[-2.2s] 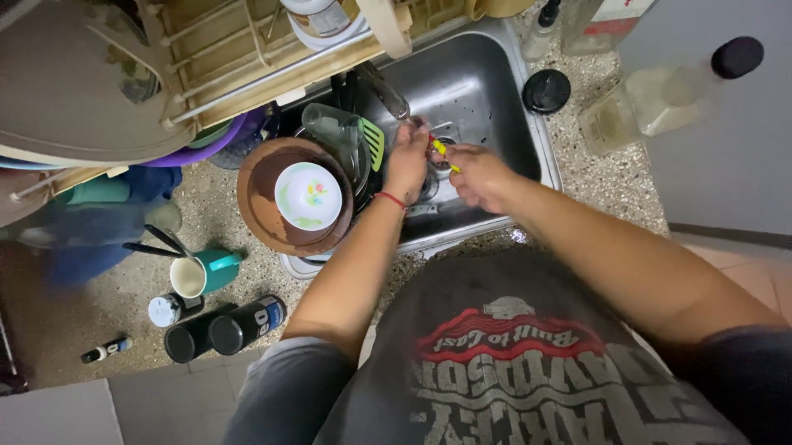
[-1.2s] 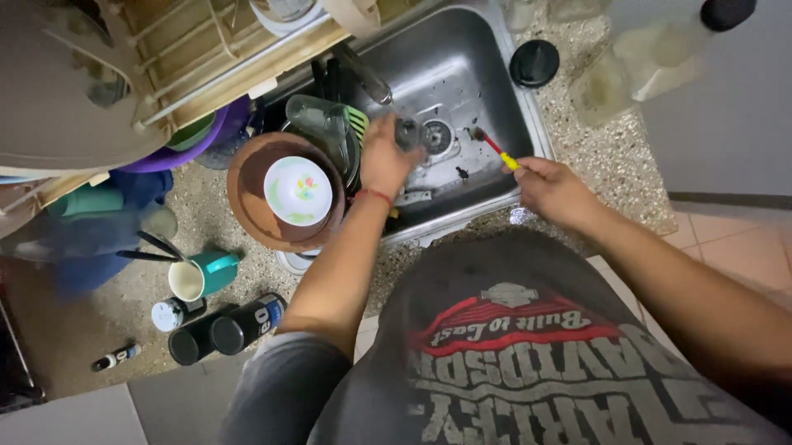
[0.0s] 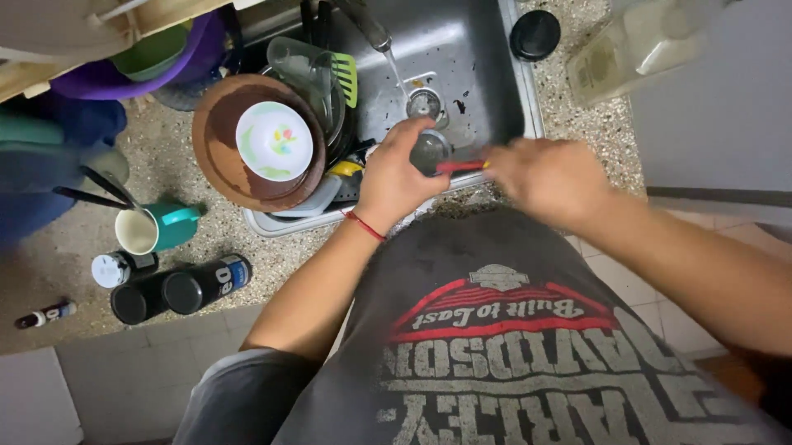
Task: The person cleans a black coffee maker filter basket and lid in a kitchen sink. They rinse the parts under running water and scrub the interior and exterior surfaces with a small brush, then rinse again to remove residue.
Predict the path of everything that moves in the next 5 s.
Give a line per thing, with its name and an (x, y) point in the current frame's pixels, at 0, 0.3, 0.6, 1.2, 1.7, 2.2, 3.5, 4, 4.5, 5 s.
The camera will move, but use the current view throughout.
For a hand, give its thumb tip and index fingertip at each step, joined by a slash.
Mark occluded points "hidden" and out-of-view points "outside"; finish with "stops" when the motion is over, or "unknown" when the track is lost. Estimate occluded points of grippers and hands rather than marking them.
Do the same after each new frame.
clear plastic jar with black label: (427, 153) (434, 148) (435, 148) (391, 72) (390, 79) (430, 130) (456, 104) (453, 100) (474, 96) (502, 92)
red and yellow toothbrush: (484, 164) (496, 137) (489, 154) (532, 151) (540, 151) (562, 147) (578, 170) stops
left hand: (449, 169)/(433, 121) (454, 165)/(440, 116) (455, 167)/(439, 116) (412, 75)/(377, 49) (413, 87)/(381, 57) (445, 136)/(433, 100) (416, 92)/(423, 83) (412, 91)/(430, 81) (397, 98)/(410, 87) (385, 40)/(405, 14)
right hand: (494, 167)/(491, 156) (500, 147)/(498, 137) (492, 162)/(496, 155) (537, 159)/(528, 159) (540, 159)/(532, 161) (565, 153)/(559, 137) (474, 80)/(486, 69) (459, 85)/(472, 53) (470, 89)/(487, 46) (507, 85)/(535, 48)

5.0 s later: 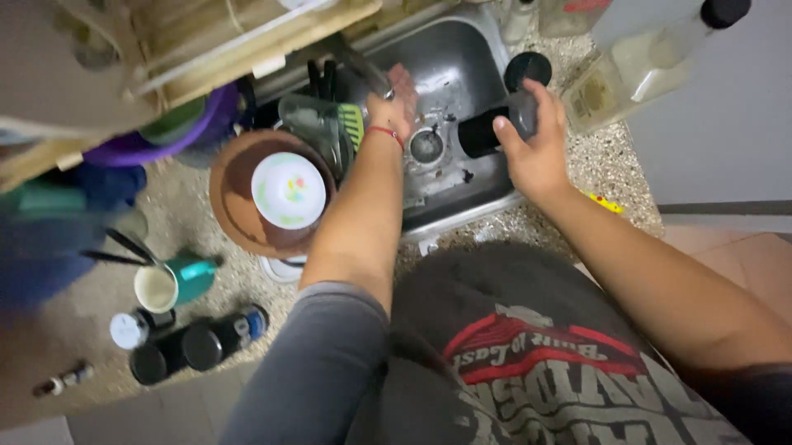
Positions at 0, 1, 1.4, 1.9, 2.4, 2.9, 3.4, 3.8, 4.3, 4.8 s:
clear plastic jar with black label: (497, 126) (498, 131) (472, 144) (475, 160) (452, 172) (438, 195) (435, 190) (438, 187) (449, 188) (450, 185)
red and yellow toothbrush: (596, 200) (596, 200) (596, 200) (596, 200) (557, 190) (546, 200) (492, 221) (498, 189) (507, 205) (520, 193)
left hand: (381, 88)/(398, 64) (423, 106)/(424, 97) (438, 152)/(439, 116) (411, 156)/(418, 151) (467, 207)/(443, 144) (444, 223)/(454, 166) (433, 217)/(448, 166) (440, 212)/(445, 160) (449, 212)/(447, 161) (456, 210)/(439, 158)
right hand: (502, 120)/(525, 85) (507, 124)/(539, 90) (507, 124)/(502, 117) (503, 152)/(511, 129) (532, 185)/(534, 163) (552, 202)/(550, 189) (498, 218)/(498, 218) (506, 192)/(508, 193) (502, 205)/(496, 206) (506, 188)/(505, 185)

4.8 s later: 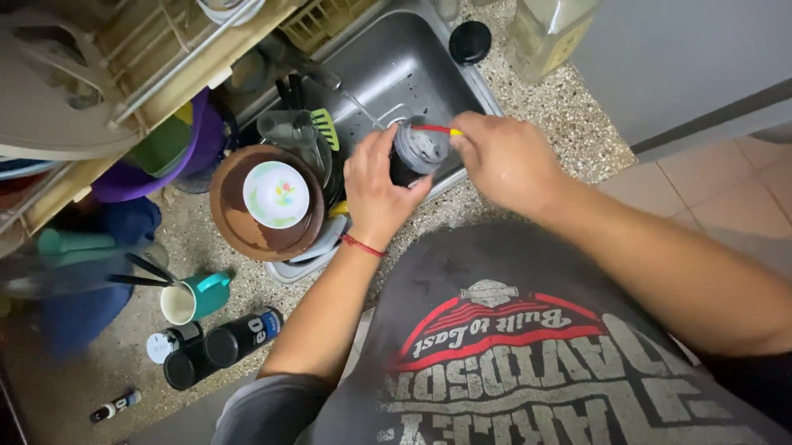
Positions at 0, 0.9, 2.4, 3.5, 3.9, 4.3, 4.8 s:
clear plastic jar with black label: (413, 153) (410, 164) (414, 155) (428, 175) (415, 146) (412, 135) (413, 142)
red and yellow toothbrush: (454, 132) (454, 172) (458, 194) (468, 188) (501, 139) (463, 133) (465, 132)
left hand: (427, 177)/(395, 129) (428, 172)/(391, 139) (433, 161)/(415, 123) (454, 183)/(447, 135) (428, 172)/(421, 107) (427, 171)/(410, 103) (444, 160)/(403, 107)
right hand: (458, 141)/(461, 140) (454, 179)/(445, 165) (473, 198)/(450, 180) (489, 182)/(462, 183) (504, 151)/(487, 137) (481, 141)/(472, 128) (480, 140)/(473, 128)

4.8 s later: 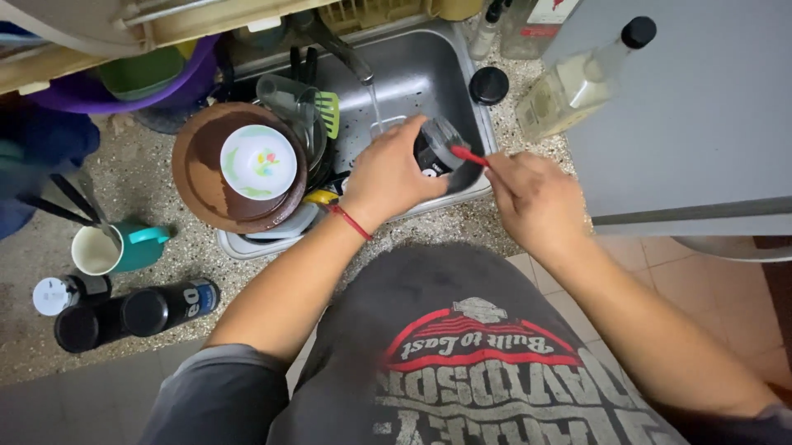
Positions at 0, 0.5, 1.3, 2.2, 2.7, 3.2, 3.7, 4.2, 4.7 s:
clear plastic jar with black label: (429, 156) (428, 166) (426, 167) (427, 162) (390, 142) (384, 133) (384, 134) (407, 160) (415, 167)
red and yellow toothbrush: (488, 163) (487, 153) (485, 160) (478, 167) (515, 157) (522, 172) (515, 184) (460, 167) (445, 185)
left hand: (456, 181)/(428, 120) (455, 179)/(440, 140) (451, 185)/(436, 146) (446, 185)/(419, 131) (412, 143)/(389, 129) (401, 130)/(376, 128) (407, 144)/(370, 109) (414, 191)/(414, 130) (412, 194)/(421, 136)
right hand: (492, 174)/(488, 161) (488, 163)/(488, 151) (490, 171)/(486, 159) (490, 179)/(485, 176) (518, 163)/(517, 164) (526, 176)/(525, 187) (512, 194)/(507, 179) (468, 177)/(464, 175) (453, 184)/(444, 197)

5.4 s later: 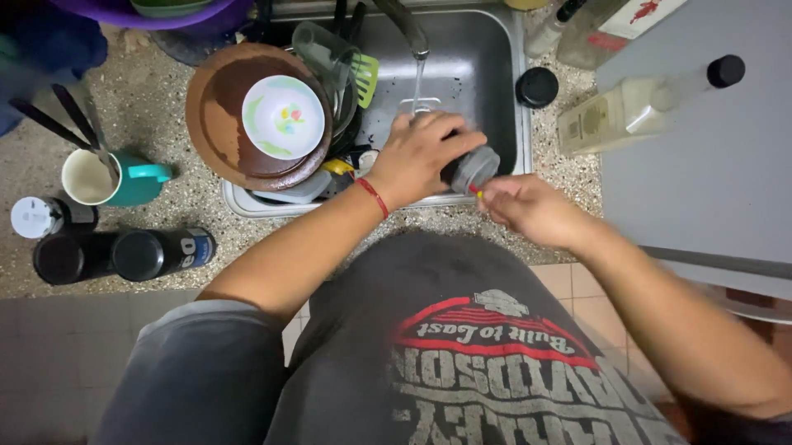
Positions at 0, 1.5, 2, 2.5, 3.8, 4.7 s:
clear plastic jar with black label: (462, 166) (415, 125) (406, 123) (421, 129) (475, 158) (450, 184)
red and yellow toothbrush: (479, 193) (442, 97) (436, 98) (441, 104) (509, 159) (472, 179)
left hand: (445, 186)/(481, 135) (429, 154)/(397, 110) (413, 145)/(392, 103) (427, 72)/(434, 86) (478, 190)/(476, 121) (440, 208)/(465, 162)
right hand: (491, 191)/(483, 207) (447, 96)/(440, 104) (443, 97)/(435, 109) (449, 120)/(438, 119) (497, 159)/(492, 155) (497, 195)/(495, 202)

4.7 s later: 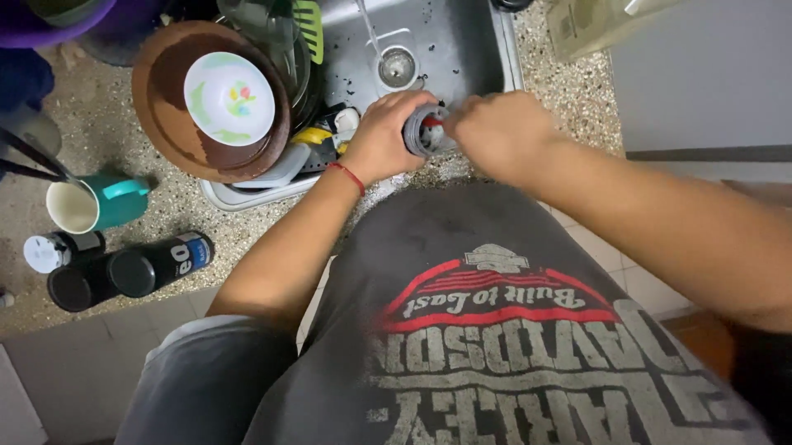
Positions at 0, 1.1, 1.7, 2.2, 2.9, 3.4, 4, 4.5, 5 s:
red and yellow toothbrush: (443, 122) (455, 117) (441, 136) hidden hidden (452, 155) (439, 150) (448, 152) (446, 139)
right hand: (474, 136)/(474, 143) (483, 130)/(467, 123) (474, 149)/(481, 167) (454, 148)/(458, 161) (458, 142)/(467, 157) (460, 155)/(468, 168) (450, 144)/(461, 158) (467, 150)/(475, 168) (454, 142)/(460, 157)

